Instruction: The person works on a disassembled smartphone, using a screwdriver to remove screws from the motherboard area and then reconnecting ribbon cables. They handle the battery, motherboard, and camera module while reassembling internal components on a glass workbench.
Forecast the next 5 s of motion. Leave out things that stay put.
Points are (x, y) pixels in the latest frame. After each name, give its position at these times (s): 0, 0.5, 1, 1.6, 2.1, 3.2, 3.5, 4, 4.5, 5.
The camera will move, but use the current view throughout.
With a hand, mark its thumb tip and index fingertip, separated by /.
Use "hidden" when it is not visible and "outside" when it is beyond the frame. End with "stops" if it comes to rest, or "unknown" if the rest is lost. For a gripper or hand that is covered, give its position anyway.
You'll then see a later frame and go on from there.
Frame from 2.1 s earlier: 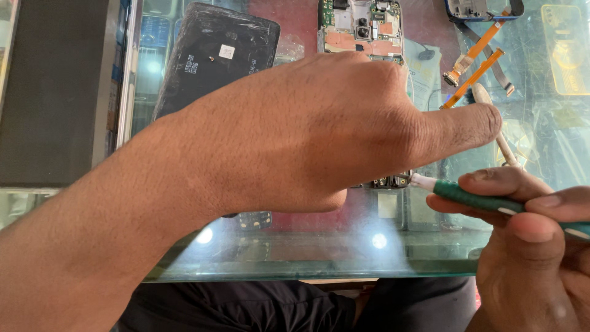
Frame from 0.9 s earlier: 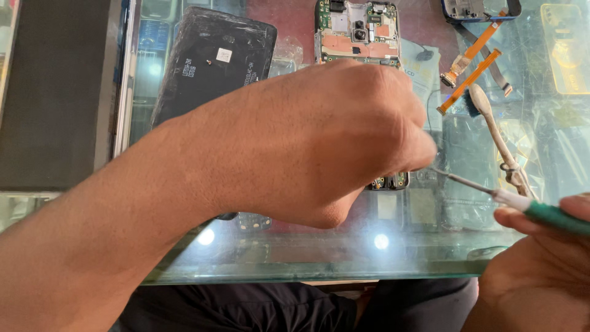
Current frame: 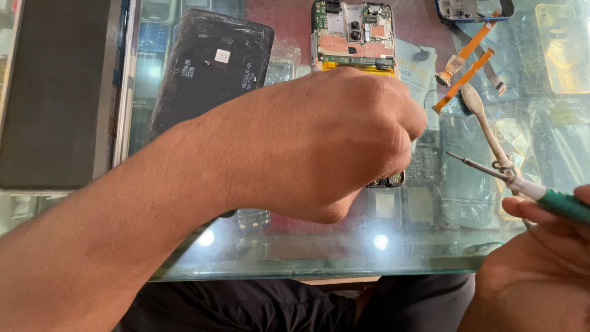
green-handled screwdriver: (564, 205) (558, 183) (521, 186) (521, 173) (521, 172) (518, 172) (516, 172) (546, 202) (507, 209) (425, 256)
left hand: (335, 164)/(329, 173) (350, 155)/(352, 164) (361, 157)/(379, 165) (369, 156)/(398, 173) (386, 164)/(420, 168) (367, 142)/(388, 143) (363, 145)/(395, 145) (362, 153)/(382, 151) (363, 151)/(382, 154) (358, 153)/(369, 151)
right hand: outside/(546, 214) outside/(543, 204) outside/(535, 197) outside/(530, 195) outside/(531, 192) outside/(529, 189) (589, 225)/(530, 192) (562, 237)/(531, 205) (509, 243)/(505, 217) (398, 206)/(385, 180)

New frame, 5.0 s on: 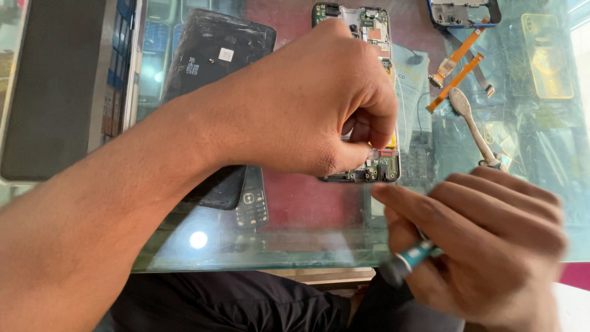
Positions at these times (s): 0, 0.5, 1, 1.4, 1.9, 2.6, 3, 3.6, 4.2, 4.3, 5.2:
green-handled screwdriver: (424, 251) (408, 228) (405, 227) (405, 223) (483, 208) (513, 120) (457, 127) (425, 124) (435, 120) (436, 117) (433, 121)
thin white antenna cable: (405, 120) (397, 144) (398, 142) (389, 150) (392, 153) (393, 149) (394, 146) (373, 147) (372, 143) stops
left hand: (359, 152)/(369, 150) (366, 158)/(369, 140) (365, 147)/(374, 135) (343, 132)/(366, 146) (334, 130)/(369, 142) (353, 171)/(346, 168) (372, 156)/(378, 158) (342, 150)/(354, 157) (332, 144)/(342, 147) (332, 143)/(343, 146) (338, 144)/(346, 137)
right hand: (397, 203)/(385, 178) (391, 208)/(366, 164) (403, 215)/(365, 160) (400, 217)/(364, 148) (439, 174)/(429, 140) (445, 112)/(435, 94) (405, 153)/(396, 127) (386, 156)/(401, 131) (384, 140)/(396, 120) (383, 139)/(396, 122) (381, 141)/(391, 126)

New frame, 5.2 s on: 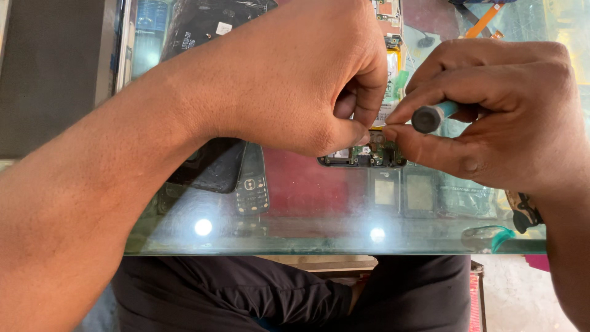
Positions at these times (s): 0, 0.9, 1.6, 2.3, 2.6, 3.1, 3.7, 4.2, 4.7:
green-handled screwdriver: (448, 109) (447, 111) (441, 113) (435, 115) (431, 117) (437, 112) stops
left hand: (346, 131)/(354, 123) (348, 133)/(354, 126) (348, 137)/(353, 128) (330, 129)/(343, 123) (350, 138)/(355, 129) (341, 135)/(354, 123) (340, 139)/(349, 127) (340, 136)/(351, 123) (335, 138)/(348, 127)
right hand: (391, 129)/(403, 113) (395, 133)/(402, 115) (398, 134)/(403, 116) (404, 138)/(410, 116) (401, 141)/(406, 119) (399, 131)/(410, 115) stops

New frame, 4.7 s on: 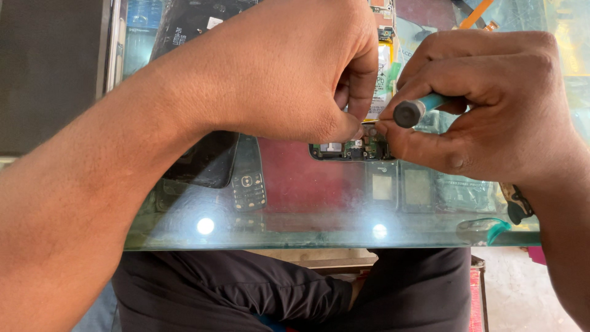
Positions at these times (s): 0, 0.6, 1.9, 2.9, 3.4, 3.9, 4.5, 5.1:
green-handled screwdriver: (432, 101) (430, 102) (589, 89) (454, 223) (446, 220) (445, 219) (438, 221) (458, 218)
thin white antenna cable: (375, 121) (374, 121) (400, 100) (403, 106) (401, 107) stops
left hand: (329, 130)/(342, 118) (333, 131)/(342, 117) (340, 133)/(353, 128) (355, 141)/(368, 125) (351, 147)/(364, 128) (347, 145)/(365, 126) (347, 141)/(364, 125) (347, 139)/(359, 126)
right hand: (390, 120)/(405, 106) (391, 120)/(406, 107) (511, 112)/(517, 80) (415, 187)/(442, 186) (409, 191)/(435, 179) (407, 188)/(430, 174) (398, 189)/(423, 185) (420, 190)/(444, 184)

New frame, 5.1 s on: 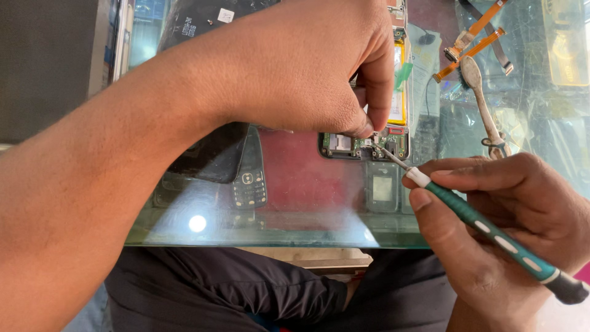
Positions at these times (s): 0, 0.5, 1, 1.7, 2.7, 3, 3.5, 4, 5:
green-handled screwdriver: (465, 212) (467, 215) (503, 180) (537, 147) (517, 149) stops
thin white antenna cable: (410, 103) (413, 105) (420, 122) stops
left hand: (357, 133)/(369, 120) (371, 136)/(376, 118) (410, 16)/(407, 8) outside outside outside outside outside outside
right hand: (426, 186)/(450, 180) (427, 183)/(452, 183) (582, 256)/(559, 223) (555, 188)/(504, 113) (465, 60)/(442, 32) (490, 59)/(474, 43) (407, 174)/(380, 143) (426, 139)/(397, 101) (430, 94)/(408, 66)

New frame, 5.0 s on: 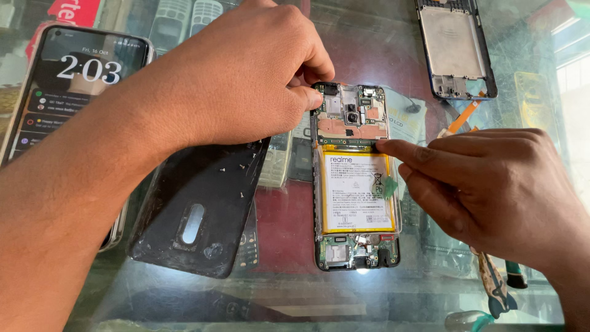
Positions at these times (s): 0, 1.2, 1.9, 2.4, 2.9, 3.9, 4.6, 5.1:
small black loudspeaker module: outside outside outside outside outside outside outside (529, 36)
left hand: (298, 87)/(322, 77) (322, 148)/(314, 89) (320, 145)/(312, 94) (313, 83)/(323, 79) (302, 81)/(321, 84) (297, 87)/(323, 88) (300, 81)/(320, 85) (309, 83)/(326, 87)
right hand: (413, 169)/(389, 144) (402, 178)/(373, 160) (513, 102)/(468, 99) (480, 68)/(483, 48) (461, 30)/outside outside (497, 38)/(508, 40) (421, 109)/(404, 98)

